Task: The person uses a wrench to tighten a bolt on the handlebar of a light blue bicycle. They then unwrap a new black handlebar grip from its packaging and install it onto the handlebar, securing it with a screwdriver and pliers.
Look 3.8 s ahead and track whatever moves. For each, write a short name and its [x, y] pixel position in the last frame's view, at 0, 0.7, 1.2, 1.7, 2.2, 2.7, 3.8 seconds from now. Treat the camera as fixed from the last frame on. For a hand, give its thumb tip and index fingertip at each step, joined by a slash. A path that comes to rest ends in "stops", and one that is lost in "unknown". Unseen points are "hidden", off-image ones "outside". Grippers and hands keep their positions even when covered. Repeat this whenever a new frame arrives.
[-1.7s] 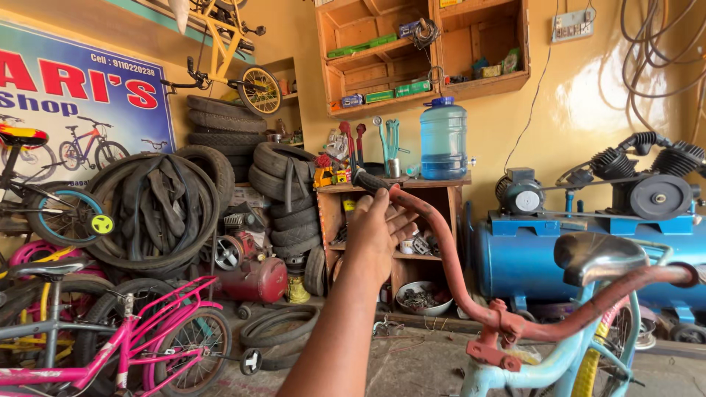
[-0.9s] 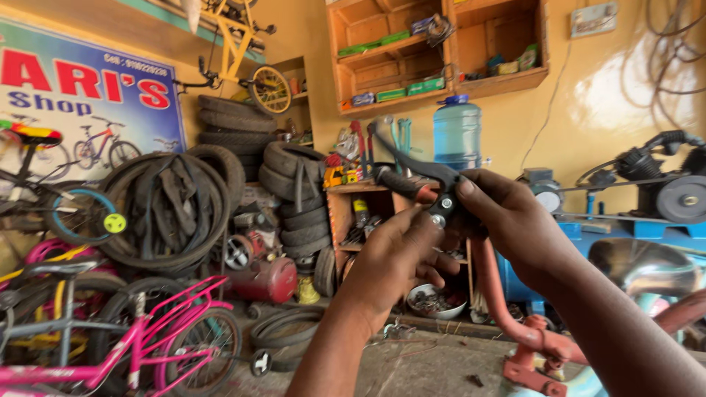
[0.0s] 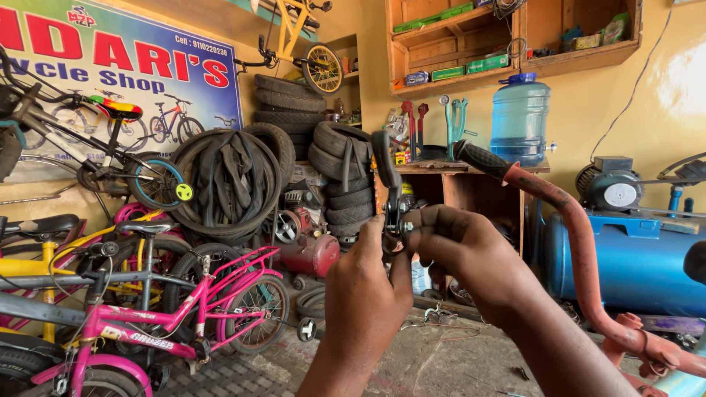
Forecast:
black brake lever: [392, 198] [394, 208] [411, 214] [414, 226] [407, 225] [393, 223] [398, 229]
left hand: [408, 248]/[388, 219] [411, 254]/[388, 228] [423, 256]/[400, 226] [423, 265]/[404, 232] [418, 273]/[400, 218] [409, 261]/[390, 217] [387, 250]/[401, 235]
right hand: [414, 229]/[407, 235] [493, 193]/[519, 168] [458, 224]/[453, 227] [438, 225]/[429, 230] [421, 247]/[421, 244] [413, 249]/[413, 257] [422, 262]/[403, 259]

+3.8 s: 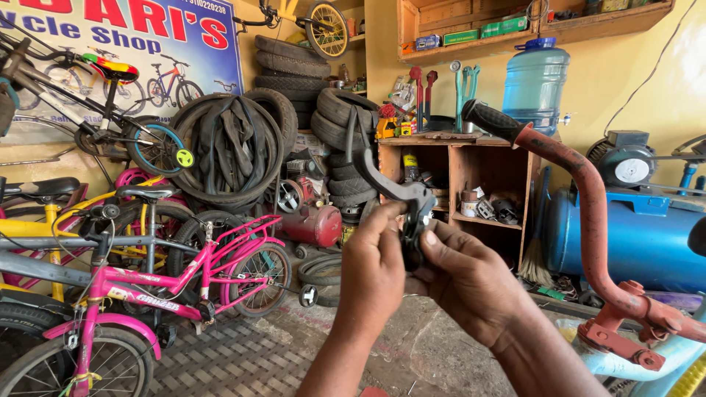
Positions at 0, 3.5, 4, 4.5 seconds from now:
black brake lever: [404, 198] hidden hidden [609, 178]
right hand: [427, 232]/[408, 228] outside outside [679, 205]/[694, 181]

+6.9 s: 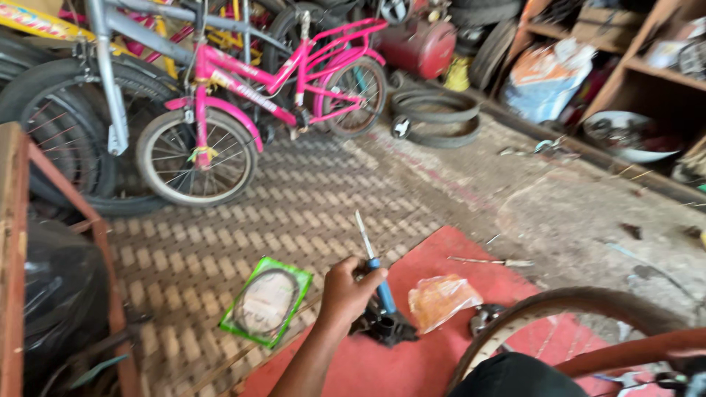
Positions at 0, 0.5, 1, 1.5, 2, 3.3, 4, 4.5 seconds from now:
black brake lever: hidden [374, 229] [384, 197] [387, 184] [391, 177] [437, 136] [443, 176] [430, 127]
blue-handled screwdriver: [375, 265] [451, 215] [490, 203] [489, 205] [483, 206] [545, 144] [535, 182] [507, 173]
left hand: [386, 270]/[378, 274] [351, 191]/[374, 208] [401, 198]/[397, 177] [411, 188]/[404, 162] [413, 182]/[406, 152] [467, 155]/[466, 99] [467, 200]/[470, 189] [432, 58]/[413, 91]
right hand: [621, 304]/[647, 246] [457, 221]/[443, 225] [502, 227]/[505, 201] [502, 228]/[497, 194] [490, 220]/[481, 197] [515, 162]/[558, 147] [540, 192]/[578, 194] [458, 162]/[475, 162]

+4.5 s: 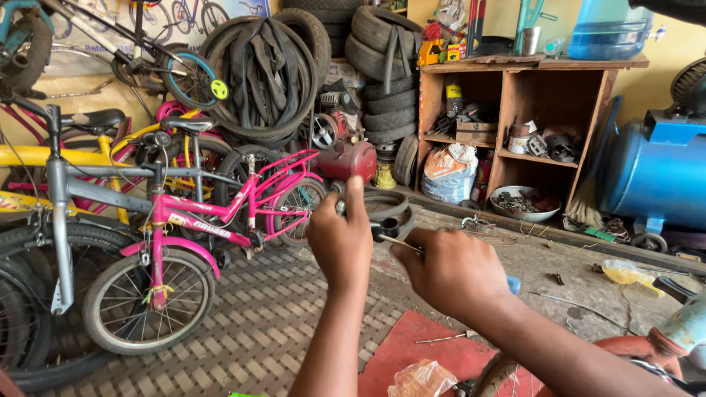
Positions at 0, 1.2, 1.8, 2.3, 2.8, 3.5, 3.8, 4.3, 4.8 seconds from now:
black brake lever: [370, 229] [384, 202] outside [634, 38] [641, 89] [622, 112] [629, 114] [701, 13] outside
blue-handled screwdriver: [436, 255] [464, 247] outside outside [680, 28] [653, 89] [667, 92] [629, 149] [595, 200]
left hand: [359, 182]/[350, 204] [367, 143]/[372, 150] outside [705, 34]/outside [657, 132]/[624, 88] [642, 92]/[587, 121] [656, 145]/[606, 109] [694, 29]/outside outside
right hand: [397, 253]/[410, 250] [446, 255]/[463, 252] outside/[703, 21] [679, 28]/[668, 25] [659, 49]/[647, 33] [674, 106]/[670, 74] [660, 109]/[664, 66] [624, 157]/[614, 133] [590, 151]/[561, 146]

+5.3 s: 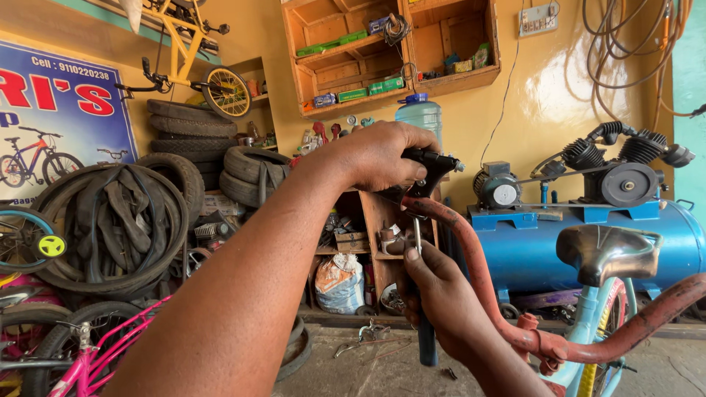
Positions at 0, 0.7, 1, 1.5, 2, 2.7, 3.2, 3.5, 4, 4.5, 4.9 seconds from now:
black brake lever: [431, 167] [434, 167] [441, 169] [444, 176] [450, 181] [437, 211] [401, 228] [379, 238] stops
blue-handled screwdriver: [424, 292] [417, 274] [416, 274] [422, 289] [417, 306] [438, 347] outside hidden hidden hidden hidden
light blue bicycle with red handlebar: [574, 351] [574, 351] [574, 351] [574, 351] [574, 351] [574, 351] [574, 351] outside [554, 369] [544, 356] [542, 376]
left hand: [440, 181]/[457, 156] [437, 181]/[467, 150] [445, 201]/[460, 152] [439, 193]/[451, 162] [444, 197]/[447, 172] [436, 213]/[439, 188] [563, 300]/[557, 245] [645, 354]/[601, 300] [542, 327]/[503, 303] [536, 325]/[497, 312] [561, 343]/[526, 323]
right hand: [408, 250]/[390, 254] [416, 238]/[397, 227] [423, 235]/[399, 225] [420, 239]/[409, 245] [415, 232]/[413, 238] [426, 325]/[417, 328] outside outside outside outside outside

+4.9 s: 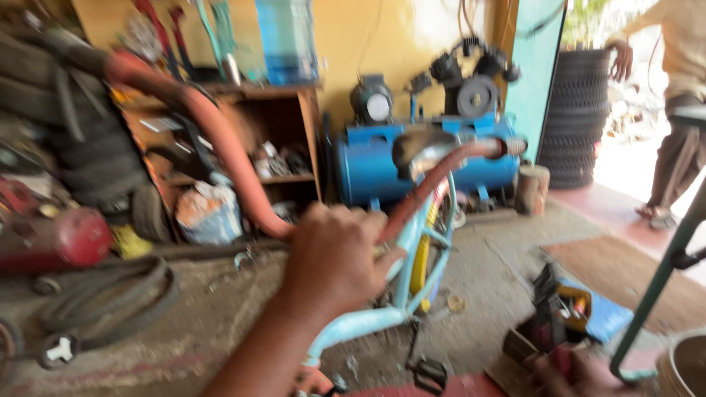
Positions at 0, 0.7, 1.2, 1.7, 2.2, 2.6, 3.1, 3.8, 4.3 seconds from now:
black brake lever: [193, 149] [193, 149] [193, 149] [193, 149] [158, 177] [191, 170] [206, 169] [173, 164] [173, 164]
red-handled groove-joint pliers: [549, 320] [333, 169] [294, 178] [305, 179] [187, 289] [270, 247] [323, 196] [271, 202] [305, 176]
light blue bicycle with red handlebar: [381, 298] [312, 324] stops
left hand: [405, 256]/[376, 241] [343, 137]/[347, 173] [298, 112]/[318, 132] [258, 115]/[273, 136] [180, 151]/[212, 151] [232, 145]/[227, 145] [266, 147]/[241, 151] [254, 182]/[275, 195] [283, 165]/[313, 177]
right hand: [544, 354]/[549, 335] [388, 246]/[373, 217] [404, 262]/[385, 212] [407, 212]/[417, 194] [404, 217]/[392, 200] [426, 192]/[414, 169] [439, 152]/[424, 138] [381, 210]/[378, 187] [496, 171]/[480, 133]

